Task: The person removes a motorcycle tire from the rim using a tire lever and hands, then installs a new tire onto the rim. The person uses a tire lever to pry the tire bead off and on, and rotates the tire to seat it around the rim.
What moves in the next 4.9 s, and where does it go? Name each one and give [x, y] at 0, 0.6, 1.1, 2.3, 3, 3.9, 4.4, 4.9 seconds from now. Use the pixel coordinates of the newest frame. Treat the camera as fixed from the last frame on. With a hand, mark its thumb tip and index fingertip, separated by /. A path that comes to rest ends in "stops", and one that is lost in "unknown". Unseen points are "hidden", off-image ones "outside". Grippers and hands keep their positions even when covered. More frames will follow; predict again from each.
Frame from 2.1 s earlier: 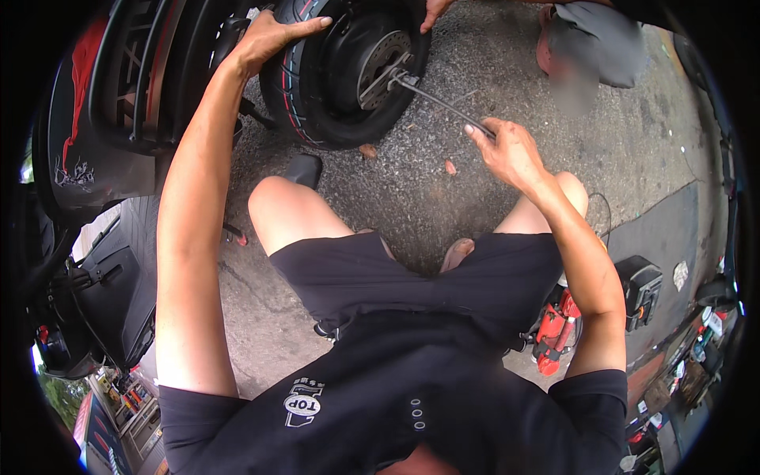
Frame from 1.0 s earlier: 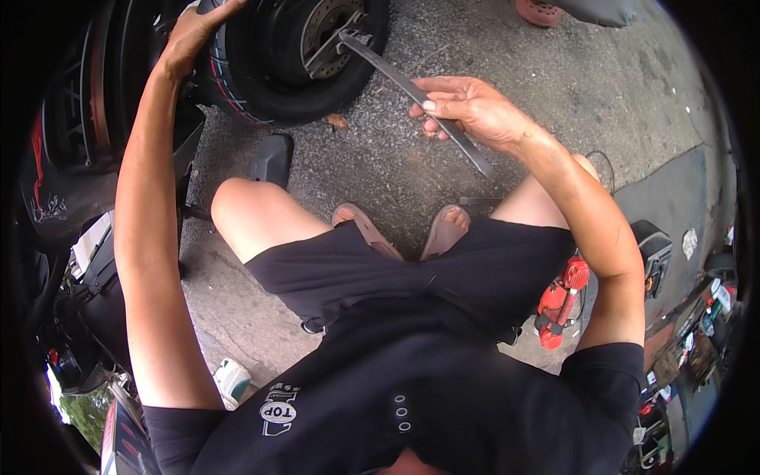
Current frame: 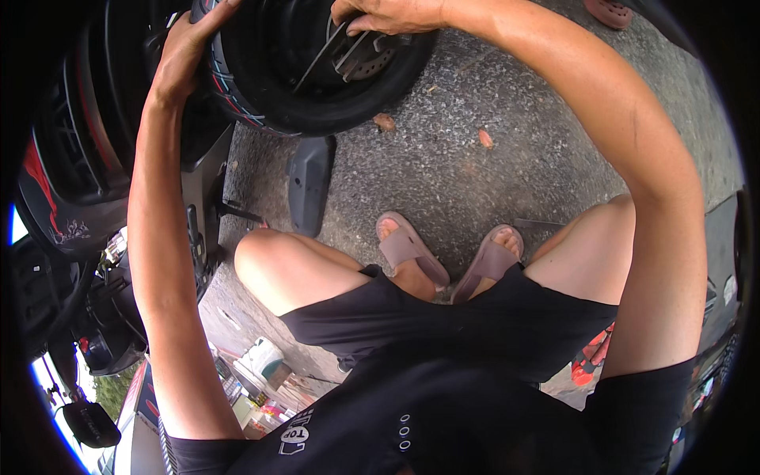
metal tire lever: [338, 30] [364, 62] [369, 124] [308, 177] [312, 184] [278, 190] [304, 152] [446, 54]
black motorcycle tire with red and blue stripes: [318, 53] [311, 52] [309, 48] [305, 36] [309, 43] [304, 49] [317, 35] [317, 46]
left hand: outside outside outside [267, 80]/[244, 58] [298, 74]/[265, 62] [277, 55]/[260, 42] [276, 46]/[256, 44] [273, 46]/[251, 44]
right hand: [361, 29]/[356, 20] [365, 66]/[381, 68] [359, 129]/[366, 130] [301, 150]/[294, 168] [306, 152]/[297, 167] [272, 147]/[261, 167] [291, 155]/[289, 167] [427, 63]/[447, 52]

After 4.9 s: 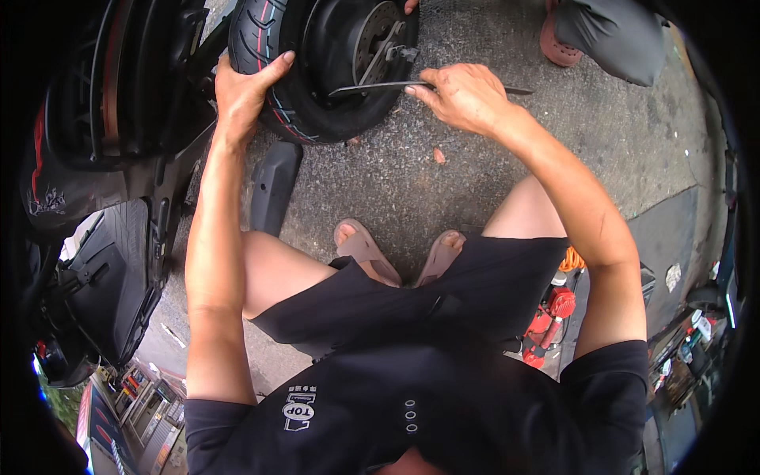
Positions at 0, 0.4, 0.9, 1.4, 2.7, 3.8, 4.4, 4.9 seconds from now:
metal tire lever: [425, 84] [384, 47] [346, 36] [370, 51] [356, 180] [327, 164] [413, 70] [355, 42]
left hand: [292, 53]/[263, 46] [286, 58]/[262, 48] [289, 57]/[263, 49] [294, 57]/[259, 50] [299, 47]/[267, 43] [292, 73]/[255, 69] [289, 71]/[251, 68] [298, 75]/[255, 70]
right hand: [410, 90]/[425, 83] [376, 62]/[392, 49] [351, 52]/[366, 27] [353, 78]/[374, 60] [354, 178]/[352, 203] [323, 173]/[327, 189] [436, 68]/[453, 61] [364, 40]/[382, 19]

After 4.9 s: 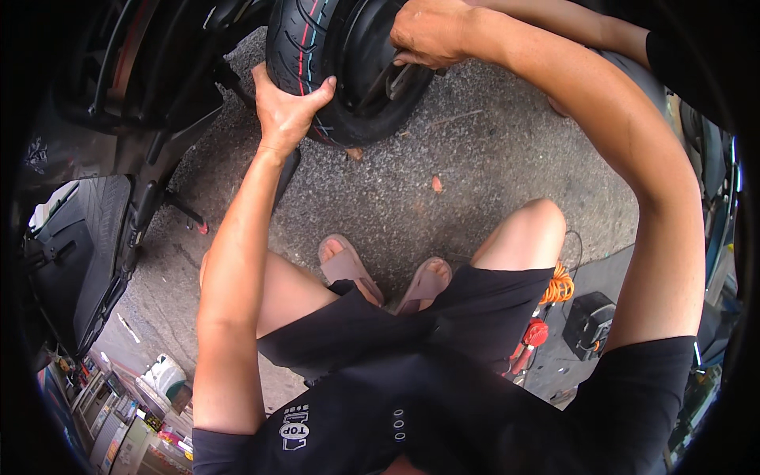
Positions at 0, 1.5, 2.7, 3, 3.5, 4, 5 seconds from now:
metal tire lever: [398, 59] [403, 163] [343, 194] [345, 192] [310, 230] [306, 239] [450, 152]
black motorcycle tire with red and blue stripes: [349, 64] [352, 70] [356, 58] [357, 55] [354, 76] [349, 87] [355, 91]
left hand: [333, 78]/[286, 61] [319, 87]/[276, 66] [333, 124]/[274, 82] [331, 105]/[279, 81] [322, 99]/[263, 62] [322, 104]/[271, 63] [328, 89]/[279, 55]
right hand: [409, 60]/[429, 44] [402, 164]/[402, 176] [342, 195]/[338, 222] [341, 194]/[338, 219] [309, 220]/[301, 256] [305, 228]/[296, 260] [468, 163]/[478, 159]

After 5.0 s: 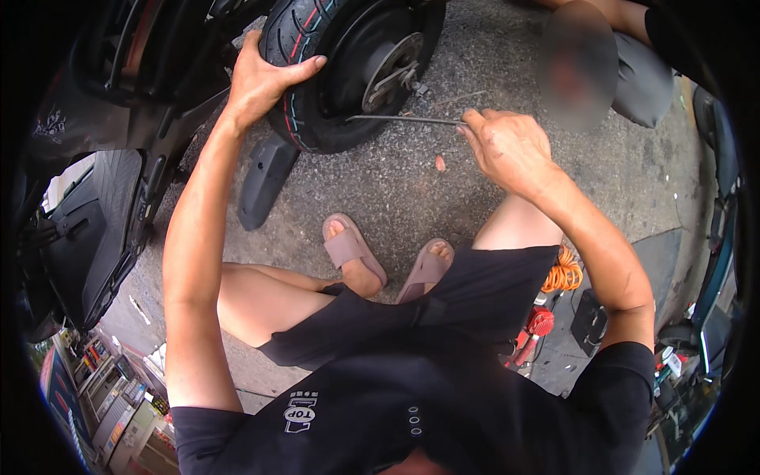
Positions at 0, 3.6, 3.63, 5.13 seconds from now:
metal tire lever: [442, 121] [297, 177] [296, 177] [236, 142]
black motorcycle tire with red and blue stripes: [349, 67] [330, 50] [328, 50] [333, 38]
left hand: [321, 64]/[278, 37] [316, 144]/[267, 106] [319, 154]/[272, 117] [275, 114]/[254, 86]
right hand: [460, 131]/[472, 128] [293, 183]/[287, 210] [290, 184]/[284, 210] [369, 378]/[355, 381]

